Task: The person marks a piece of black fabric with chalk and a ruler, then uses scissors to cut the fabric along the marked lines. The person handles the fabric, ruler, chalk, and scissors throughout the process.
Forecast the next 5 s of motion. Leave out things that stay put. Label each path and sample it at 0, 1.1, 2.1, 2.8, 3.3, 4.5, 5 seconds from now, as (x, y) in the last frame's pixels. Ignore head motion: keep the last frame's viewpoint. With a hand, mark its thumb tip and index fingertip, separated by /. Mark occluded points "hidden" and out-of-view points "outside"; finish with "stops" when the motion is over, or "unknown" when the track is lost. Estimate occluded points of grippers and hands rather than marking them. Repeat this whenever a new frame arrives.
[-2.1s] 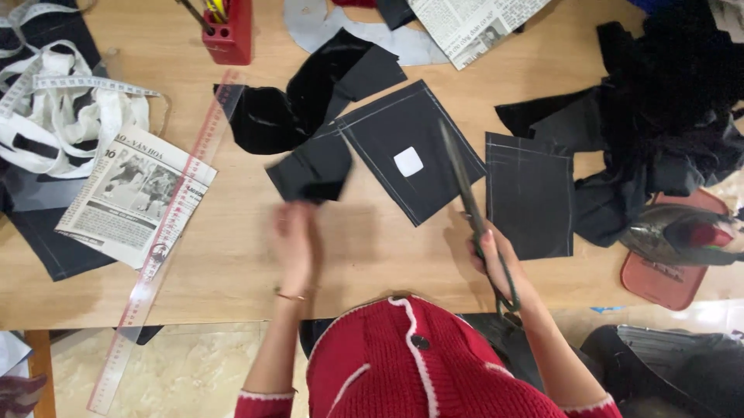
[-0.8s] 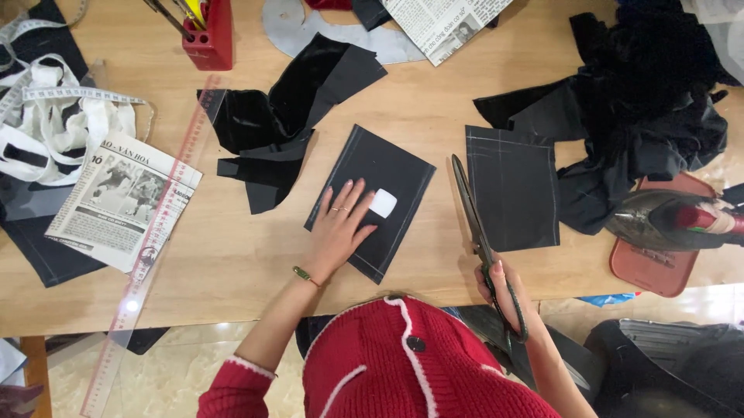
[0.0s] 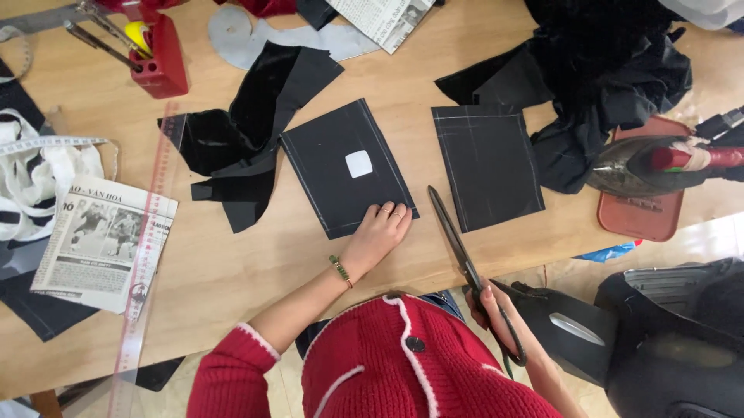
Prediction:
large scissors with green handles: (472, 274) (442, 266) (431, 243) (421, 225) (424, 225) (476, 206) (453, 162)
chalk-marked black fabric panel: (349, 167) (348, 169) (350, 168) (347, 168) (346, 167) (347, 178) (333, 203)
white square tailor's chalk: (359, 164) (359, 164) (359, 164) (359, 164) (359, 164) (361, 175) (344, 216)
left hand: (394, 217)/(406, 209) (411, 223)/(409, 219) (410, 221)/(407, 222) (408, 221)/(405, 223) (406, 222)/(407, 220) (402, 242)/(397, 240) (342, 251)/(317, 228)
right hand: (484, 287)/(475, 308) (441, 284)/(435, 265) (433, 258)/(423, 250) (412, 231)/(413, 225) (422, 235)/(413, 230) (484, 214)/(462, 212) (444, 194)/(459, 153)

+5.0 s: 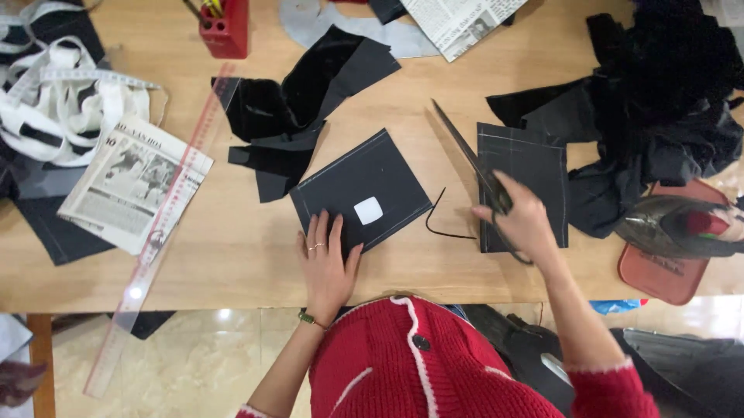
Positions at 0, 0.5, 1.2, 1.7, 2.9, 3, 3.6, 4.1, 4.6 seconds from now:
large scissors with green handles: (487, 181) (452, 74) (467, 89) (502, 254) (503, 245) (497, 218) (449, 71) stops
chalk-marked black fabric panel: (362, 195) (359, 196) (367, 178) (374, 169) (390, 188) (393, 195) stops
white square tailor's chalk: (369, 210) (357, 208) (367, 189) (365, 182) (377, 194) (379, 198) (292, 202) stops
left hand: (359, 244)/(340, 216) (335, 229)/(333, 196) (359, 192)/(372, 173) (417, 245)/(422, 213) (447, 273)/(451, 243) (439, 271)/(443, 250) (383, 234)/(371, 201) stops
right hand: (472, 210)/(495, 173) (461, 112)/(458, 66) (473, 120)/(474, 81) (521, 274)/(498, 261) (494, 261)/(502, 232) (486, 242)/(500, 202) (464, 91)/(453, 54) (452, 201)/(455, 188) (522, 240)/(525, 239)

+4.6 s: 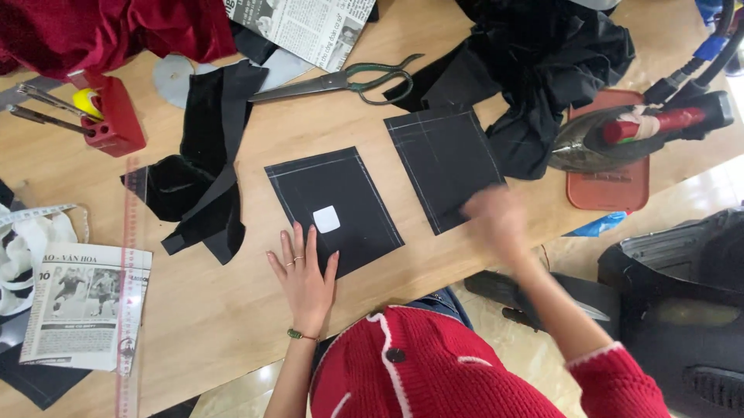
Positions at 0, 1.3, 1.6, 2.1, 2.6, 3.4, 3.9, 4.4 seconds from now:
chalk-marked black fabric panel: (334, 211) (327, 217) (318, 221) hidden hidden hidden hidden hidden
chalk-marked black fabric panel: (445, 168) (434, 201) (357, 233) (341, 220) (339, 221) (339, 219) (344, 215) (336, 214)
left hand: (336, 253)/(313, 227) (322, 238)/(293, 218) (317, 233)/(319, 225) (295, 220)/(296, 222) (294, 218)/(294, 227) (294, 219)/(294, 228) (299, 218)/(293, 220) unknown
right hand: (469, 209)/(472, 207) (419, 189)/(426, 184) (369, 184)/(367, 175) (369, 183)/(370, 180) (362, 182)/(371, 165) (355, 164)/(359, 146) (367, 156)/(367, 148) (359, 162)/(360, 152)

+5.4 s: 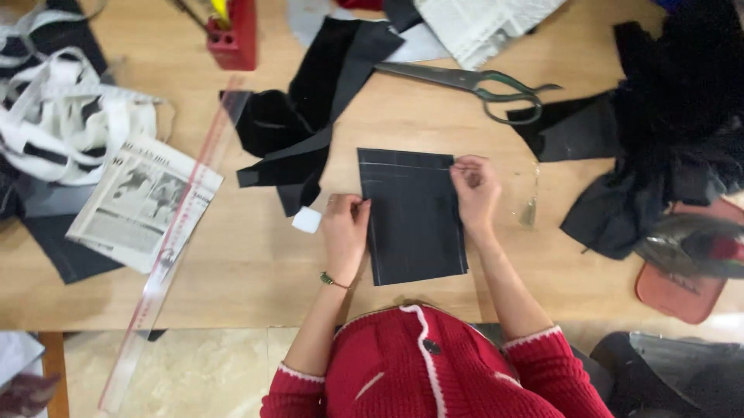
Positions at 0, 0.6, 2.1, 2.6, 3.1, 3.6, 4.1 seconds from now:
left hand: (368, 201)/(360, 203) (371, 201)/(368, 203) (469, 218)/(471, 175) (485, 251)/(483, 198) (475, 251)/(471, 209) (461, 237)/(458, 201) (440, 221)/(438, 199)
right hand: (451, 168)/(459, 160) (460, 168)/(470, 160) (470, 236)/(478, 206) (508, 182)/(525, 155) (452, 168)/(462, 156) (449, 165)/(457, 160) (441, 178)/(451, 165)

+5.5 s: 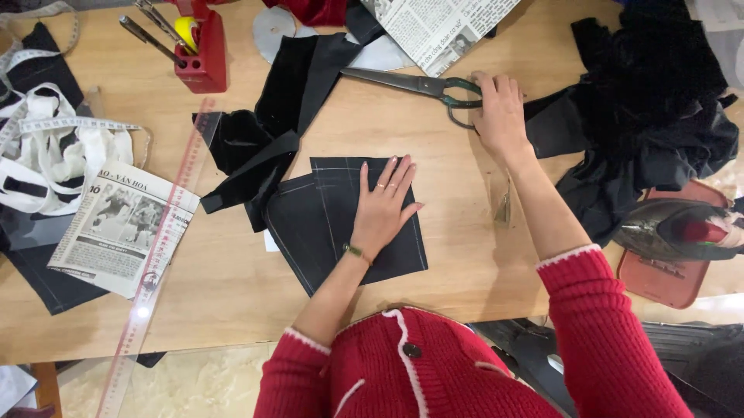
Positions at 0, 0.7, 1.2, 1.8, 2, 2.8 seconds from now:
large scissors with green handles: (432, 86) (505, 194) (453, 264) (431, 236) (431, 237) (451, 235)
chalk-marked black fabric panel: (370, 218) (370, 208) (363, 204) (362, 201) (360, 201) (367, 201)
left hand: (423, 205)/(415, 167) (428, 238)/(415, 190) (406, 214)/(414, 189) (405, 213)/(412, 188) (405, 212)/(412, 187) (419, 217)/(414, 188)
right hand: (491, 110)/(475, 77) (486, 235)/(491, 220) (464, 283)/(445, 266) (432, 253)/(428, 236) (432, 251)/(427, 235) (451, 250)/(442, 240)

